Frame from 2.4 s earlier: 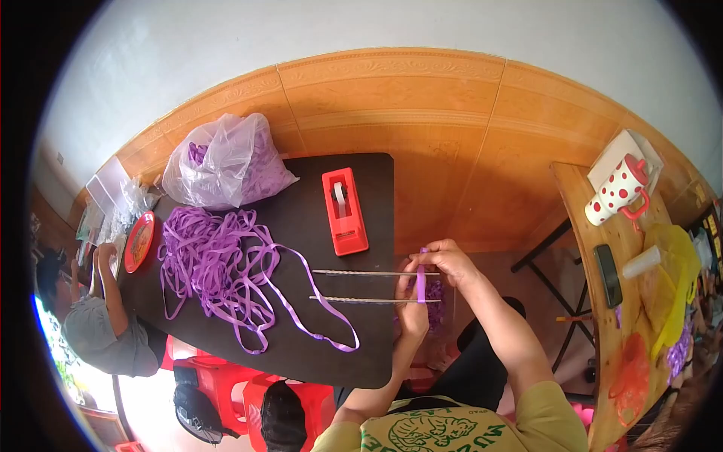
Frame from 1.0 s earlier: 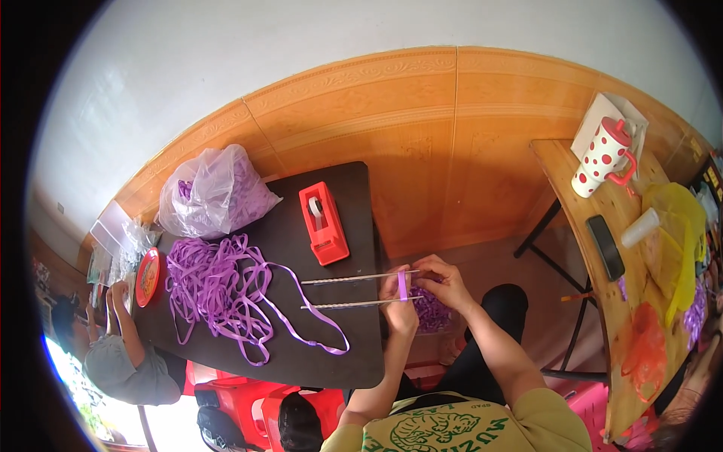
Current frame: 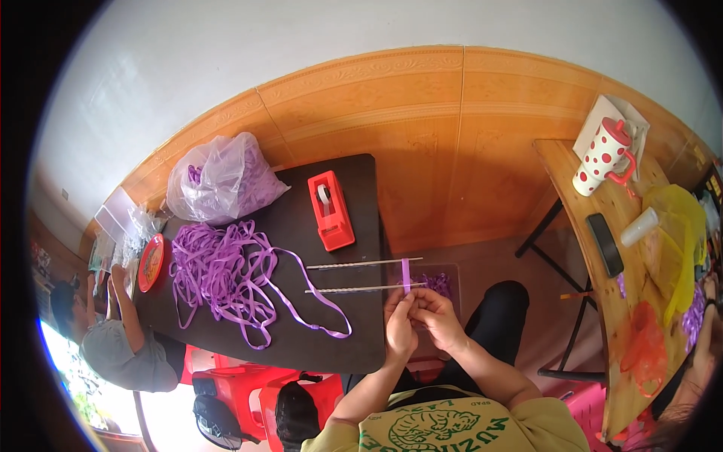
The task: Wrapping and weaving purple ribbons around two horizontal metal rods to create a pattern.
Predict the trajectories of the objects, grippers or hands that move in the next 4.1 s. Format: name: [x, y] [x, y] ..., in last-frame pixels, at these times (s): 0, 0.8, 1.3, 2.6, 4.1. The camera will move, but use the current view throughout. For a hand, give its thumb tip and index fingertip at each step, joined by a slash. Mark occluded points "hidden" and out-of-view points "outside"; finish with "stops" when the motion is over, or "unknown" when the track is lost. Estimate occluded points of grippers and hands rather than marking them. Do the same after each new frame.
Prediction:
left hand: [409, 297]/[412, 287] [391, 294]/[413, 287] [394, 288]/[410, 289] [407, 290]/[414, 287] [422, 296]/[423, 283]
right hand: [412, 308]/[407, 297] [413, 316]/[409, 294] [415, 318]/[409, 295] [438, 318]/[435, 309] [334, 216]/[336, 222]

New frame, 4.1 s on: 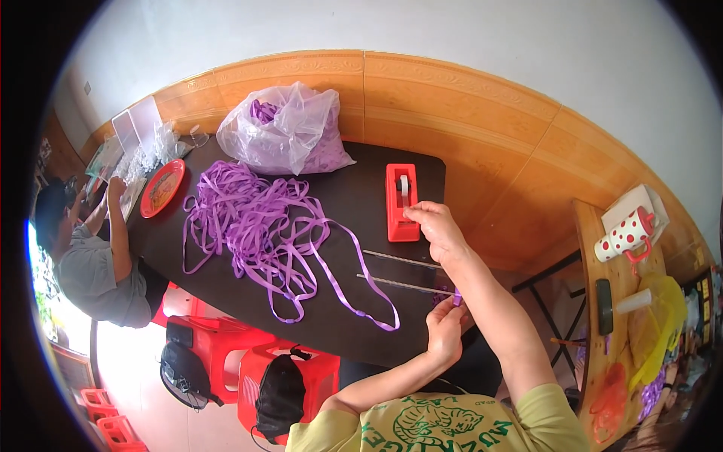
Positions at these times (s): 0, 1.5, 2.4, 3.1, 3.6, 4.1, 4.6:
piece of clear tape: [404, 205] [435, 236] hidden hidden hidden hidden hidden
left hand: [460, 307]/[465, 295] [457, 305]/[462, 296] [443, 293]/[451, 298] [446, 296]/[454, 296] [448, 295]/[455, 294] [449, 285]/[457, 294] [447, 281]/[457, 292]
right hand: [405, 209]/[404, 215] [441, 245]/[443, 250] [459, 281]/[460, 287] [449, 285]/[463, 287] [446, 278]/[463, 283] [452, 268]/[468, 289] [458, 268]/[469, 288]

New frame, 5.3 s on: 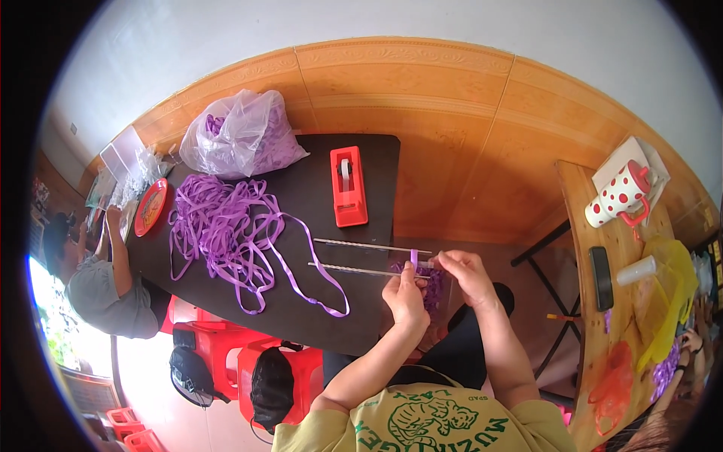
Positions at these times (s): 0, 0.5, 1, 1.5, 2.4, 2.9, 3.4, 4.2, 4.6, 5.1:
right hand: [443, 255]/[436, 261] [426, 262]/[421, 262] [410, 263]/[406, 264] [410, 261]/[405, 257] [416, 256]/[411, 258] [411, 261]/[415, 261] [412, 261]/[407, 262] [416, 260]/[418, 262] [425, 266]/[422, 263] [427, 261]/[421, 256]

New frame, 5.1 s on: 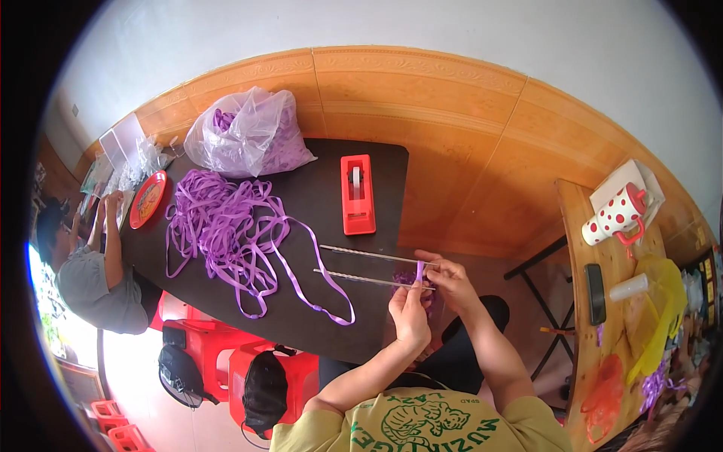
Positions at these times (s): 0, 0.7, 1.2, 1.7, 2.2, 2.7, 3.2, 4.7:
purple ribbon loop: [419, 272] [418, 280] [468, 277] hidden hidden hidden hidden hidden
purple ribbon loop: [323, 270] [323, 270] [323, 270] [325, 272] [351, 305] [461, 326] [442, 291] [416, 283]
left hand: [416, 282]/[422, 286] [457, 330]/[461, 327] [457, 375]/[461, 374] [329, 325]/[335, 313] [420, 347]/[419, 341] [443, 325]/[451, 322] [437, 306]/[441, 302] [419, 301]/[413, 290]
right hand: [430, 273]/[424, 268] [422, 271]/[424, 252] [461, 268]/[469, 261] [450, 283]/[450, 281] [415, 359]/[403, 325] [465, 302]/[457, 296] [455, 271]/[452, 267] [418, 285]/[413, 283]

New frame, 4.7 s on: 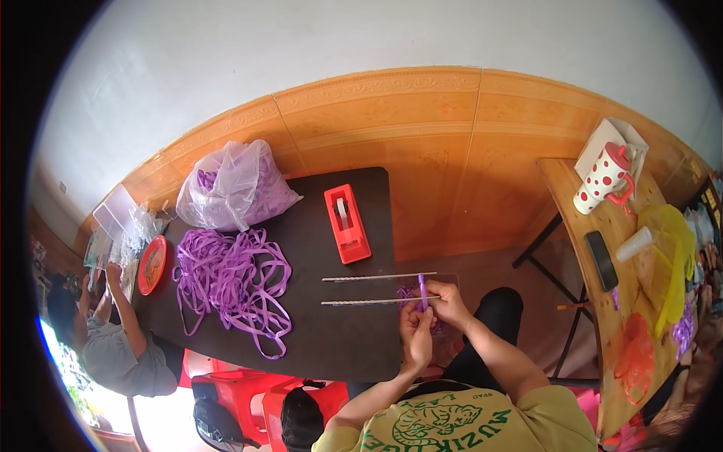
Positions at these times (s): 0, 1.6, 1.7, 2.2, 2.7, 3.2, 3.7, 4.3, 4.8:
purple ribbon loop: [424, 293] [430, 306] [429, 305] [425, 300] [427, 295] [427, 298] [429, 274] [437, 288] [440, 305]
left hand: [429, 309]/[421, 300] [431, 315]/[432, 306] [431, 315]/[436, 311] [425, 318]/[432, 319] [430, 321]/[435, 327] [434, 335]/[440, 338] [433, 329]/[435, 324] [426, 306]/[433, 301] [420, 303]/[431, 294]
right hand: [425, 294]/[420, 294] [436, 340]/[432, 347] [437, 344]/[433, 350] [452, 325]/[443, 314] [433, 317]/[427, 305] [433, 320]/[426, 309] [426, 253]/[423, 257] [453, 259]/[453, 262] [461, 309]/[457, 309]

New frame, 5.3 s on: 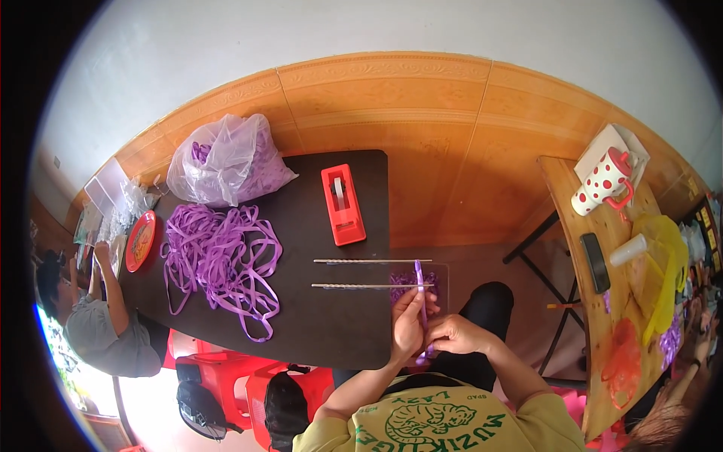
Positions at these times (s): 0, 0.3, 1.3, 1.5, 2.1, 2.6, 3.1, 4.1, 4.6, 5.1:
purple ribbon loop: [421, 296] [417, 282] [420, 295] [419, 290] [419, 288] [424, 281] [419, 240] [417, 236] [411, 229] [418, 226]
left hand: [417, 294]/[428, 288] [420, 298]/[426, 292] [422, 313]/[430, 311] [423, 314]/[430, 314] [425, 324]/[430, 322] [417, 317]/[416, 309] [416, 272]/[413, 260] [408, 262]/[401, 249] [419, 245]/[413, 251] [423, 245]/[420, 248]
right hand: [436, 348]/[428, 347] [444, 304]/[441, 299] [426, 343]/[422, 345] [448, 308]/[446, 302] [425, 315]/[418, 304] [426, 260]/[423, 259] [414, 217]/[418, 219] [413, 205]/[418, 207] [410, 195]/[414, 204] [417, 159]/[412, 166]

